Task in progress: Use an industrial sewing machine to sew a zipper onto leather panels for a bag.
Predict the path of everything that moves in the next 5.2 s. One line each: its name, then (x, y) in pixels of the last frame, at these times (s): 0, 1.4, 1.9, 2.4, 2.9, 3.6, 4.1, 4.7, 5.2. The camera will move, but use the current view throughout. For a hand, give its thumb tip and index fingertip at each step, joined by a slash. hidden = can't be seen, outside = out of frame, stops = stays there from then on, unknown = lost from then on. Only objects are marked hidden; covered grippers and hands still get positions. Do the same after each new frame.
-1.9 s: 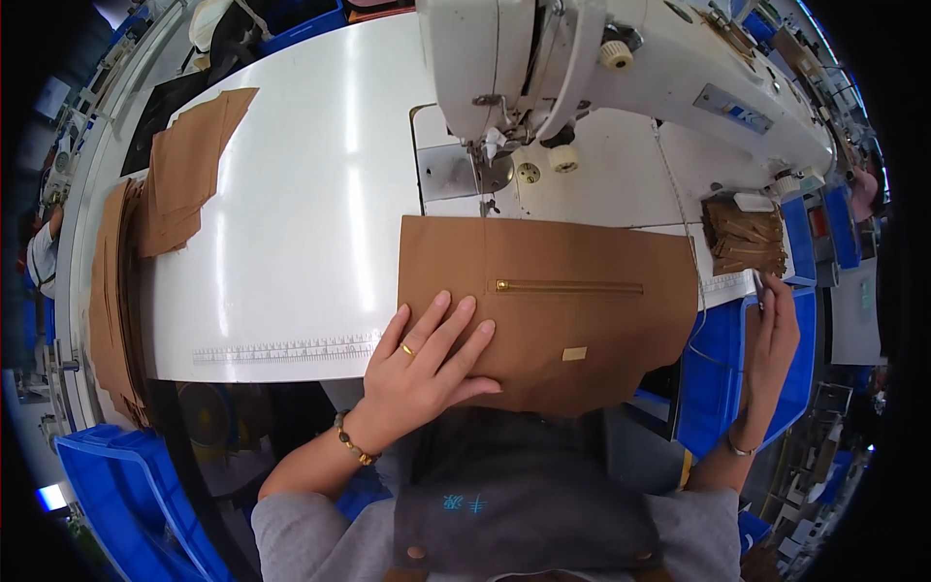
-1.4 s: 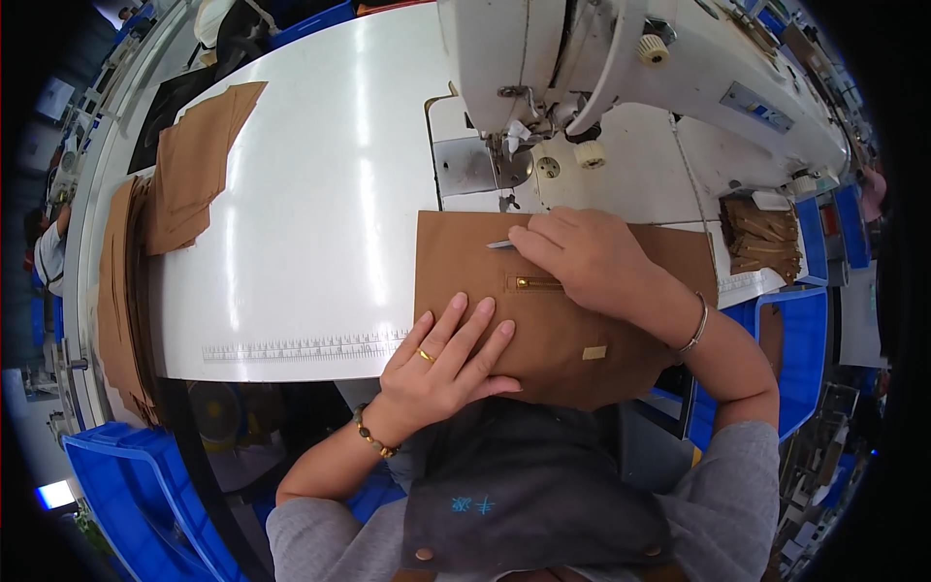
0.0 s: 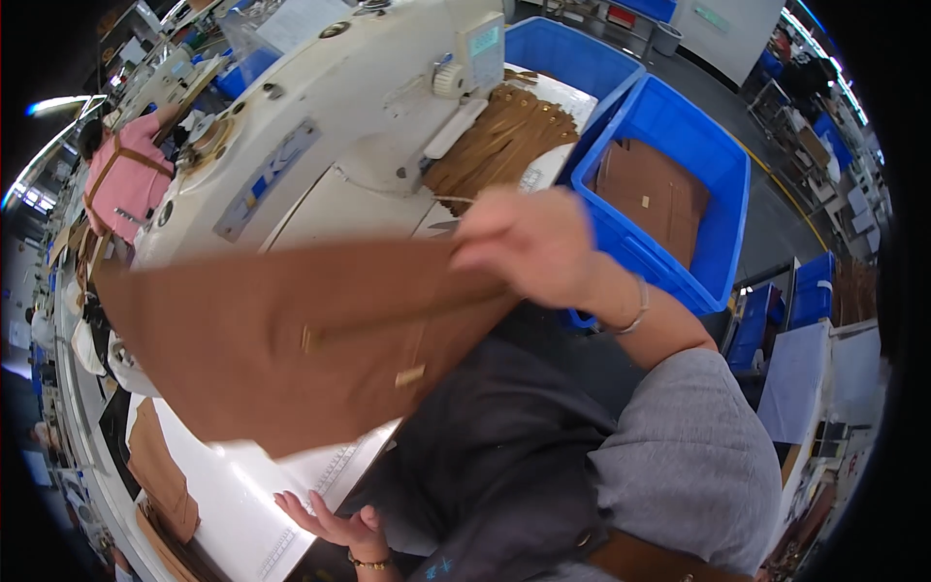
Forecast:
large brown panel with zipper pocket: (313, 342) (612, 200) stops
brown zipper with gold teeth: hidden hidden hidden (373, 382) (372, 401) (377, 396) stops
left hand: (375, 507)/(309, 485) (381, 458)/(305, 447) (356, 453)/(306, 431) (280, 360)/(272, 367) (270, 382)/(260, 348) (181, 459)/(177, 460) (163, 470)/(163, 468) (162, 481)/(161, 483) (143, 468)/(144, 475)
right hand: (472, 260)/(477, 236) (548, 131)/(524, 120) (547, 109)/(519, 98) (382, 384)/(356, 388) (372, 391)/(343, 391) (362, 363)/(336, 368) stops

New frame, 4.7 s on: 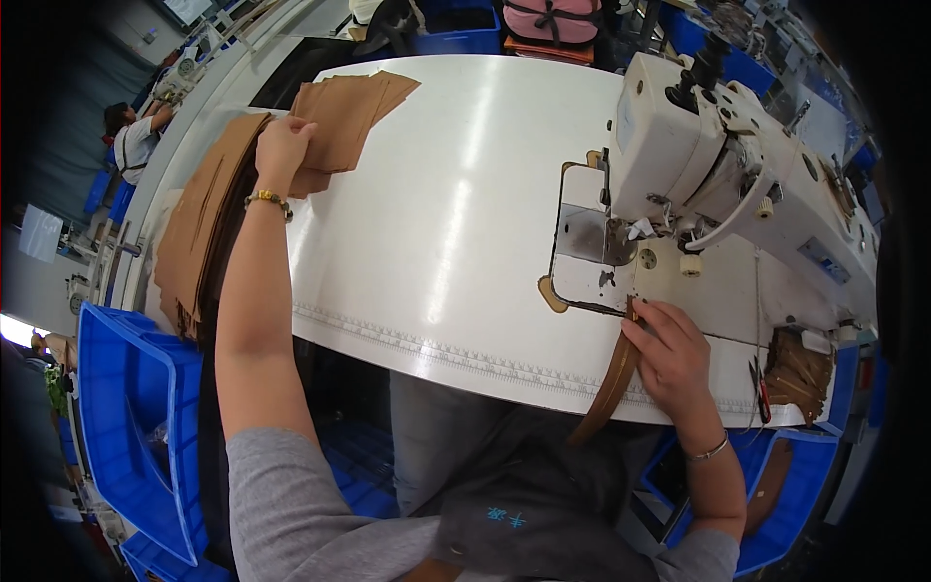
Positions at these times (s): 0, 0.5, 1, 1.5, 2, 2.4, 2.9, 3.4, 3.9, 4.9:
brown zipper with gold teeth: (618, 372) (620, 375) (597, 396) (649, 374) (625, 371) (626, 367) (636, 366) (640, 358) (646, 368) (581, 459)
small brown rectangular panel: (332, 125) (337, 120) (545, 325) (609, 348) (602, 341) (601, 342) (610, 343) (614, 339) (621, 331) (623, 333)
left hand: (313, 130)/(307, 129) (328, 104)/(316, 107) (524, 441)/(510, 375) (558, 335)/(554, 286) (562, 302)/(596, 267) (564, 303)/(590, 268) (567, 307)/(593, 262) (581, 303)/(600, 256) (559, 359)/(592, 329) (588, 317)/(604, 266)
right hand: (640, 344)/(628, 324) (640, 346)/(629, 324) (610, 377)/(607, 359) (627, 317)/(621, 300) (613, 314)/(601, 279) (621, 303)/(615, 279) (629, 294)/(625, 281) (632, 289)/(616, 260) (631, 297)/(612, 266) (580, 448)/(576, 408)

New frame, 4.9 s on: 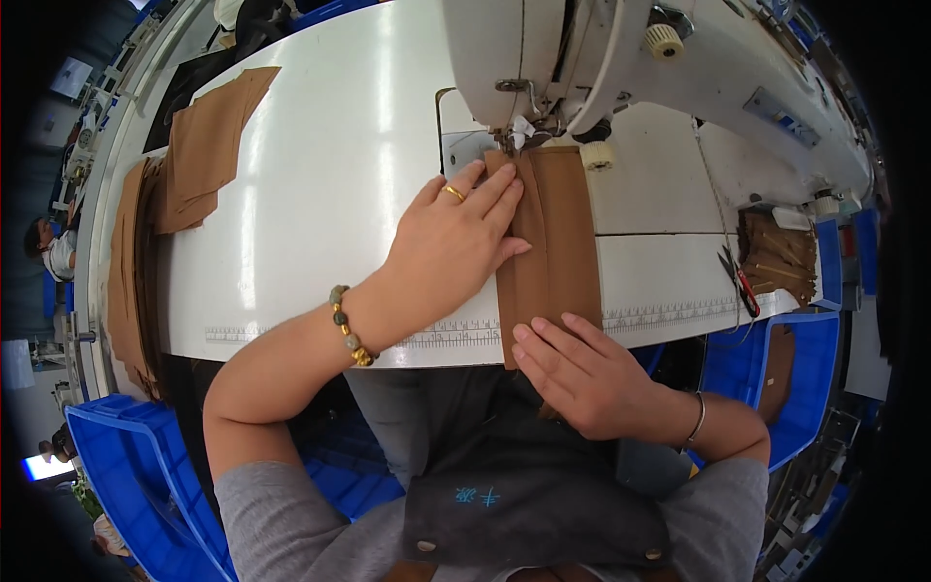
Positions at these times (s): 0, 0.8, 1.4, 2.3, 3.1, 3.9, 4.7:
brown zipper with gold teeth: (550, 407) (544, 300) (531, 261) (530, 265) (525, 267) (532, 263) (539, 257)
left hand: (512, 249)/(513, 188) (505, 278)/(517, 192) (510, 283)/(504, 193) (494, 285)/(502, 196) (489, 278)/(501, 188) (502, 275)/(509, 182) (508, 261)/(512, 171)
right hand: (547, 394)/(527, 353) (551, 275)/(526, 248) (541, 228)/(521, 200) (542, 238)/(528, 204) (538, 256)/(525, 210) (546, 258)/(532, 205) (551, 244)/(535, 195)

